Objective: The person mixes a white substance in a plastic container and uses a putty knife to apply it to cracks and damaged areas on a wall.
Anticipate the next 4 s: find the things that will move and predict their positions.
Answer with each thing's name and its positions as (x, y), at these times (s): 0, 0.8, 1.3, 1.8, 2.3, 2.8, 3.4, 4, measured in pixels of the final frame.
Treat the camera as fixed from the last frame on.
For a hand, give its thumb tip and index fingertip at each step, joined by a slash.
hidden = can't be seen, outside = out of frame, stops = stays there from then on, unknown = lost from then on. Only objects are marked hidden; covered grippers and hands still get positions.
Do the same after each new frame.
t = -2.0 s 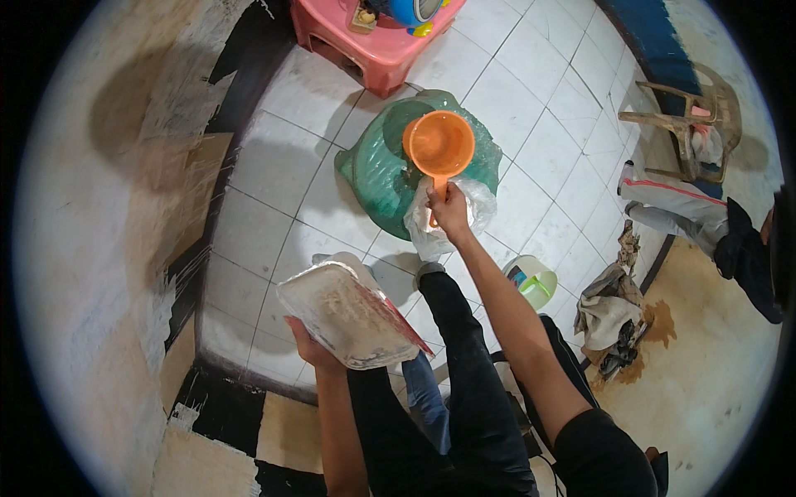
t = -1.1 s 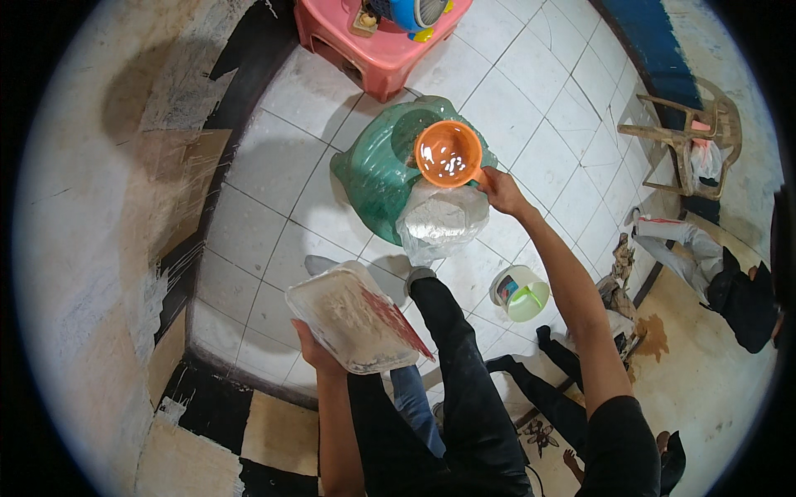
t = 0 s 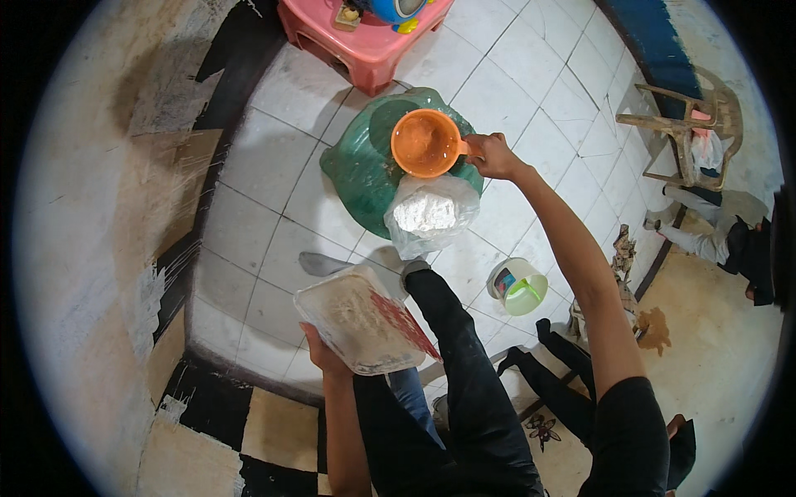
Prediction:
white plastic mixing container: (358, 322) (332, 346) (340, 306) (384, 412) outside outside outside outside
red putty knife: (397, 321) (372, 355) (389, 310) (457, 488) outside hidden hidden hidden
left hand: (296, 322)/(322, 292) (273, 336)/(297, 309) (280, 300)/(315, 273) (282, 420)/(338, 349) outside outside outside outside
right hand: (470, 162)/(463, 141) (397, 183)/(399, 189) (429, 294)/(426, 280) (485, 496)/(494, 493) unknown

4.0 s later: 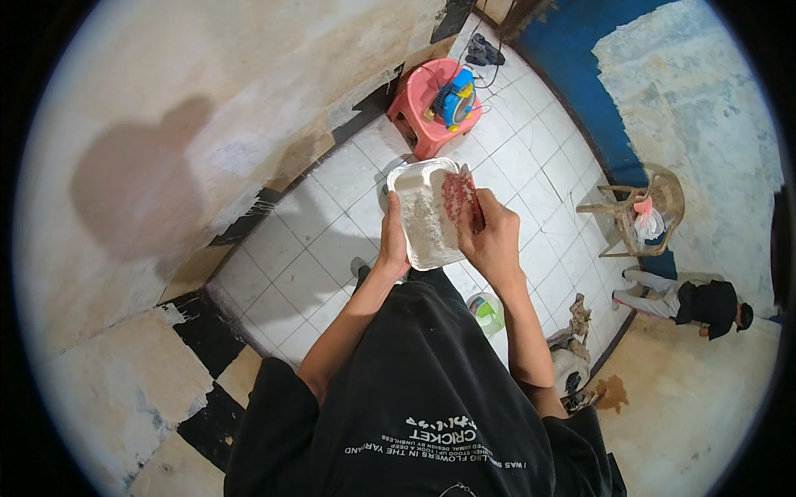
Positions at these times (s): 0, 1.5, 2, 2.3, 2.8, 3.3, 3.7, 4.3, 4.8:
white plastic mixing container: (428, 214) (475, 196) (479, 198) (491, 196) (496, 201) (494, 197) (494, 199) (490, 185) (481, 186)
red putty knife: (458, 199) (503, 188) (509, 191) (521, 193) (533, 199) (514, 192) (509, 192) (521, 164) (505, 181)
left hand: (390, 194)/(422, 187) (446, 178)/(463, 173) (453, 178)/(470, 174) (467, 176)/(475, 172) (457, 180)/(487, 172) (462, 170)/(493, 159) (463, 172)/(495, 164) (450, 163)/(484, 150) (448, 165)/(481, 155)
right hand: (463, 207)/(470, 209) (514, 189)/(515, 192) (521, 190)/(522, 198) (534, 194)/(532, 198) (544, 202)/(548, 201) (524, 181)/(530, 190) (519, 178)/(522, 189) (525, 159)/(534, 155) (516, 167)/(518, 173)

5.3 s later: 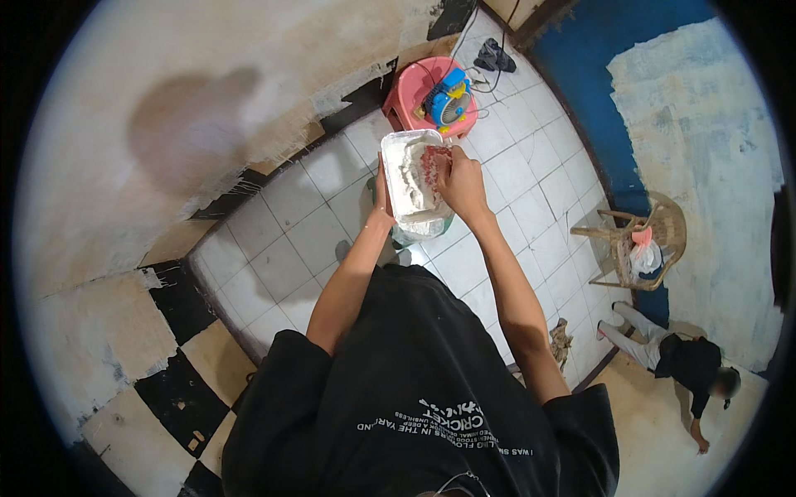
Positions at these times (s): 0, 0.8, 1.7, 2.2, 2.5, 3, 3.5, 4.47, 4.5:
white plastic mixing container: (414, 178) hidden (432, 196) (435, 198) (434, 196) (397, 224) (367, 218) (404, 212) (407, 210)
red putty knife: (434, 169) (439, 170) (447, 188) (452, 192) (457, 187) (420, 226) (387, 219) (409, 196) (411, 194)
orange plastic water dipper: hidden hidden hidden hidden hidden (429, 163) (428, 189) (414, 168) (414, 168)
right hand: (443, 159)/(449, 162) (444, 165)/(454, 165) (456, 184)/(463, 185) (458, 186)/(465, 190) (462, 178)/(470, 183) (465, 195)/(460, 203) (443, 193)/(450, 197) (414, 199)/(422, 198) (415, 198)/(422, 197)

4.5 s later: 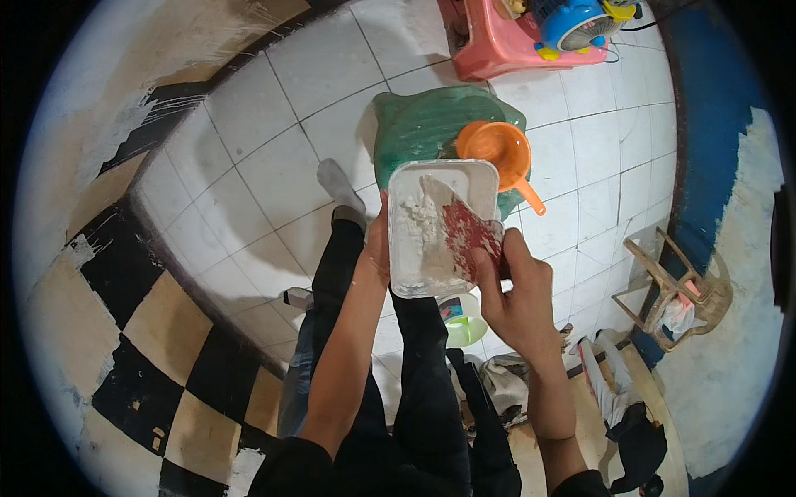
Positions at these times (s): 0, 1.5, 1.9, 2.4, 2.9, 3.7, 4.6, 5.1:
white plastic mixing container: (442, 227) (424, 233) (419, 235) (390, 187) (385, 197) (362, 195) (361, 206) (320, 173)
red putty knife: (468, 235) (555, 319) (559, 330) (631, 325) (502, 218) (615, 248) (512, 269) (619, 283)
left hand: (371, 190)/(419, 182) (333, 142)/(406, 133) (323, 143)/(396, 133) (284, 119)/(351, 96) (298, 151)/(362, 133) (268, 136)/(335, 109) (267, 164)/(331, 135) (221, 151)/(279, 109)
right hand: (476, 251)/(496, 257) (585, 372)/(574, 364) (596, 387)/(586, 382) (654, 355)/(651, 307) (556, 203)/(535, 171) (644, 266)/(631, 226) (517, 339)/(506, 348) (730, 241)/(688, 191)

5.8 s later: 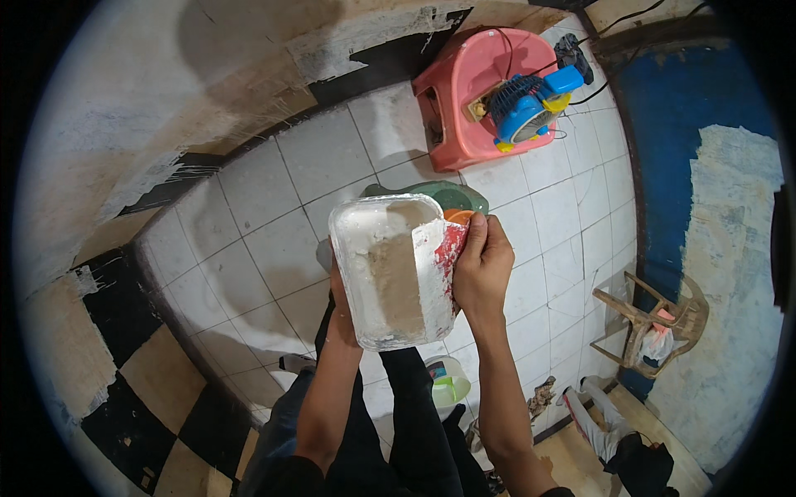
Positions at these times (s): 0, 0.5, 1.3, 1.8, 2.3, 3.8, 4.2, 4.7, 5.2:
white plastic mixing container: hidden hidden (412, 283) (411, 279) (410, 267) (400, 273) (417, 275) (445, 289) (445, 296)
red putty knife: (439, 267) (456, 273) (546, 223) (502, 245) (491, 300) (477, 299) (479, 319) (481, 315) (484, 311)
right hand: (479, 217)/(467, 235) (493, 227)/(477, 240) (595, 251)/(594, 221) (530, 249)/(539, 248) (520, 309)/(524, 308) (499, 322)/(504, 315) (510, 343)/(509, 336) (500, 346)/(506, 329) (490, 339)/(497, 319)

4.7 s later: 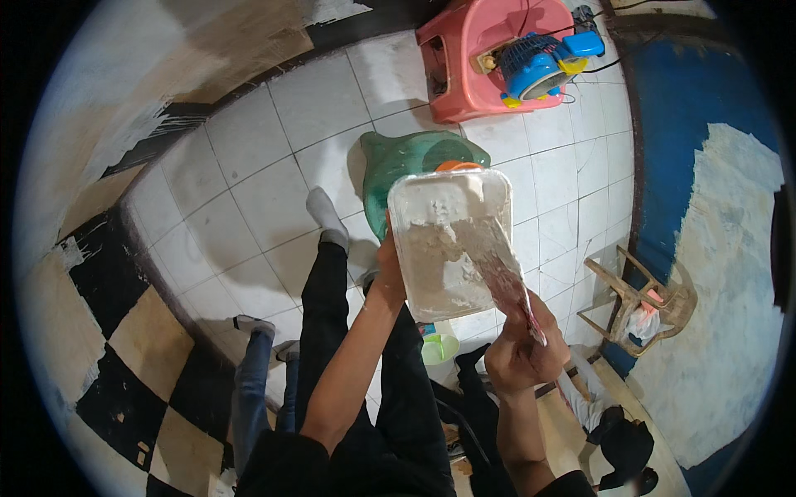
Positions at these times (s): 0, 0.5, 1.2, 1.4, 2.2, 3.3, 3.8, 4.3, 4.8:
white plastic mixing container: (450, 244) (449, 250) (437, 263) (430, 262) (348, 226) (389, 209) (403, 191) (406, 203) (423, 207)
red putty knife: (498, 273) (498, 269) (504, 241) (503, 228) (352, 163) (390, 150) (421, 137) (424, 146) (435, 145)
orange plastic water dipper: (458, 166) (458, 166) (458, 166) (458, 166) (454, 188) (500, 198) (516, 213) (513, 226) (511, 233)
left hand: (388, 227)/(427, 211) (386, 222)/(430, 214) (400, 216)/(434, 219) (395, 221)/(421, 221) (314, 198)/(338, 182) (347, 186)/(365, 172) (364, 153)/(384, 140) (368, 172)/(387, 158) (378, 174)/(409, 157)
right hand: (515, 310)/(524, 291) (502, 300)/(513, 279) (520, 256)/(528, 252) (524, 243)/(530, 238) (487, 205)/(488, 213) (512, 223)/(498, 251) (527, 237)/(508, 258) (524, 249)/(505, 270) (519, 258)/(500, 277)

